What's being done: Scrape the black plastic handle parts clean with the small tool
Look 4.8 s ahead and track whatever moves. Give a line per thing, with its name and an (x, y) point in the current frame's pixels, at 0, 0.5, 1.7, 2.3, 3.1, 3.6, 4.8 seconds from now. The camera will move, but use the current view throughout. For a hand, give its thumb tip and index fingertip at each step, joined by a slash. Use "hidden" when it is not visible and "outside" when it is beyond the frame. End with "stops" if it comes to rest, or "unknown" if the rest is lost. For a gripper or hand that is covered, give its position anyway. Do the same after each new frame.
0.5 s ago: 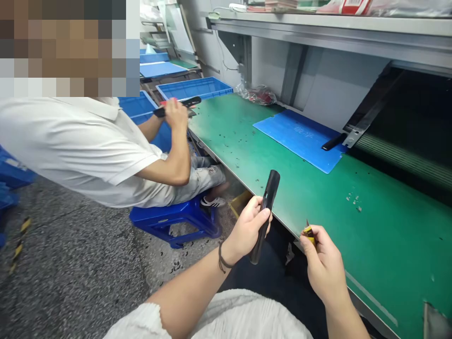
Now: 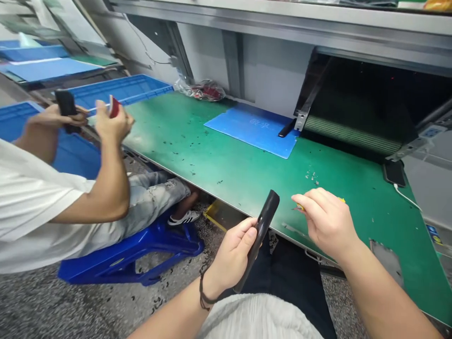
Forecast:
yellow utility knife: (321, 204) (347, 195) (313, 227) (300, 240) (243, 234) (243, 246) (248, 251)
black plastic handle part: (258, 235) hidden (264, 227) (253, 212) (204, 210) (212, 211) (213, 231)
right hand: (301, 206)/(294, 203) (280, 219)/(303, 211) (259, 246)/(277, 241) (241, 278)/(266, 260) (241, 239)/(232, 235) (221, 255)/(224, 247) (226, 262)/(233, 263)

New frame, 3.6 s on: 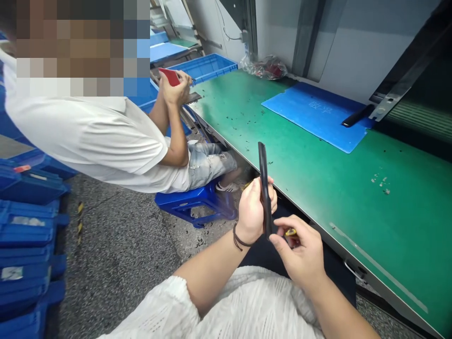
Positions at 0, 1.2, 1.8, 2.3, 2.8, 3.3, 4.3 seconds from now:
yellow utility knife: (290, 233) (293, 239) (321, 243) (351, 247) (368, 252) (365, 252) (360, 253)
black plastic handle part: (266, 190) (263, 208) (280, 253) (282, 249) (299, 237) (302, 242) (291, 246)
left hand: (259, 175)/(272, 184) (263, 230)/(270, 216) (282, 234)/(276, 240) (280, 226)/(276, 238) (292, 230)/(292, 247) (297, 241)/(285, 252) (298, 209)/(291, 232)
right hand: (269, 233)/(272, 226) (271, 241)/(276, 244) (274, 278)/(291, 260) (272, 269)/(300, 266) (292, 247)/(306, 255) (301, 254)/(317, 247) (287, 251)/(303, 245)

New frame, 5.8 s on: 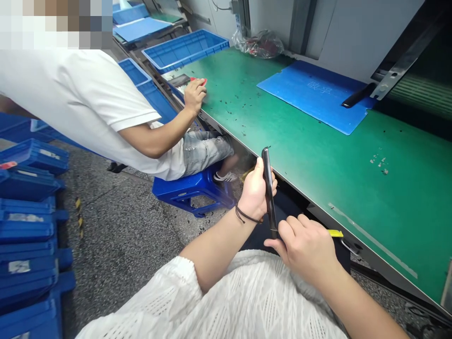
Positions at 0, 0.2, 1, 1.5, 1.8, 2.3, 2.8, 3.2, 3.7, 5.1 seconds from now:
yellow utility knife: (333, 234) (330, 231) (277, 212) (299, 217) (315, 221) (352, 230) (352, 222) (352, 216) (356, 221) (341, 205)
black plastic handle part: (270, 191) (263, 191) (252, 189) (260, 196) (278, 222) (282, 218) (281, 205) (287, 211) (290, 211) (290, 198)
left hand: (260, 152)/(270, 172) (248, 158)/(258, 172) (227, 160)/(236, 169) (277, 201)/(266, 210) (284, 209)/(270, 214) (277, 200)/(272, 212) (278, 187)/(268, 208) (282, 191)/(270, 211) (288, 193)/(276, 214) (298, 197)/(283, 211)
right hand: (266, 240)/(287, 241) (264, 232)/(284, 237) (262, 210)/(264, 211) (292, 223)/(285, 220) (275, 247)/(291, 234) (278, 234)/(298, 238) (290, 217)/(294, 219) (281, 219)/(301, 221) (285, 219)/(304, 222) (329, 198)/(324, 192)

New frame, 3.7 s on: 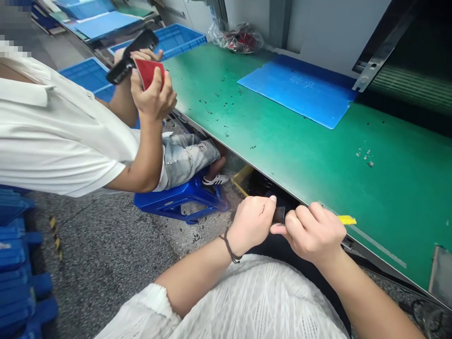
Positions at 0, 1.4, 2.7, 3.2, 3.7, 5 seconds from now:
yellow utility knife: (345, 220) (329, 205) (430, 135) outside hidden (271, 246)
black plastic handle part: (278, 215) (277, 201) hidden (279, 120) (271, 123) (271, 123)
black plastic handle part: hidden hidden outside outside hidden (207, 195)
left hand: (275, 196)/(265, 219) (286, 199)/(272, 215) unknown
right hand: (273, 224)/(293, 225) (317, 198)/(312, 192) (375, 128)/(371, 136) outside unknown

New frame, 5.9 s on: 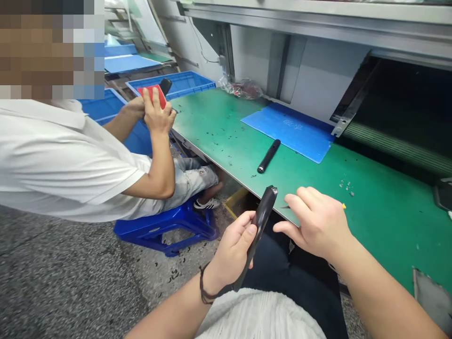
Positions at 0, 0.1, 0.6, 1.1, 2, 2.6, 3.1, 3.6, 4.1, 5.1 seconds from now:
yellow utility knife: (342, 206) (343, 203) (333, 213) (319, 222) (313, 238) (307, 247) (294, 250) (276, 244) (280, 259) (326, 244)
black plastic handle part: (257, 233) (260, 238) (258, 239) (253, 231) (246, 229) (238, 217) (214, 210) (242, 219) (262, 256) (273, 246)
left hand: (257, 222)/(264, 219) (259, 225)/(267, 221) (262, 220)/(271, 216) (262, 206)/(273, 209) (259, 199)/(269, 204) (240, 188)/(253, 194) (209, 189)/(221, 191) (237, 203)/(231, 198) (264, 237)/(253, 249) (263, 223)/(263, 252)
right hand: (274, 219)/(288, 209) (268, 223)/(290, 209) (262, 229)/(285, 220) (253, 246)/(275, 233) (253, 259)/(272, 249) (242, 268)/(265, 260) (268, 236)/(252, 220) (258, 243)/(259, 247) (273, 271)/(275, 263) (263, 256)/(278, 254)

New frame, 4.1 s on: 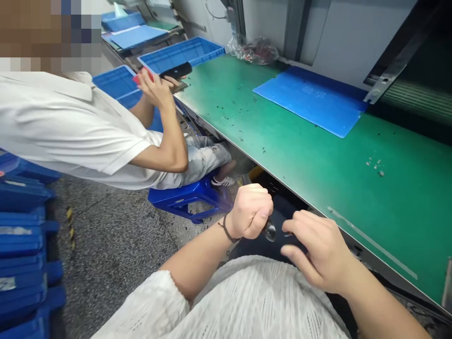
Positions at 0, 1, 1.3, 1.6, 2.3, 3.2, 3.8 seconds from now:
yellow utility knife: (290, 234) (344, 223) (301, 221) (315, 219) hidden (344, 227) (329, 233)
black plastic handle part: (268, 229) (277, 221) (272, 211) (285, 230) (296, 227) (281, 224) (276, 214)
left hand: (274, 212)/(263, 222) (274, 198)/(273, 226) (268, 188)/(272, 223) (291, 217)/(290, 228) (290, 227)/(284, 238) (286, 182)/(288, 205) (272, 171)/(283, 191)
right hand: (282, 244)/(285, 237) (272, 229)/(288, 230) (282, 224)/(286, 218) (295, 214)/(300, 223) (298, 243)/(315, 234) (276, 231)/(292, 230) (268, 239)/(284, 241)

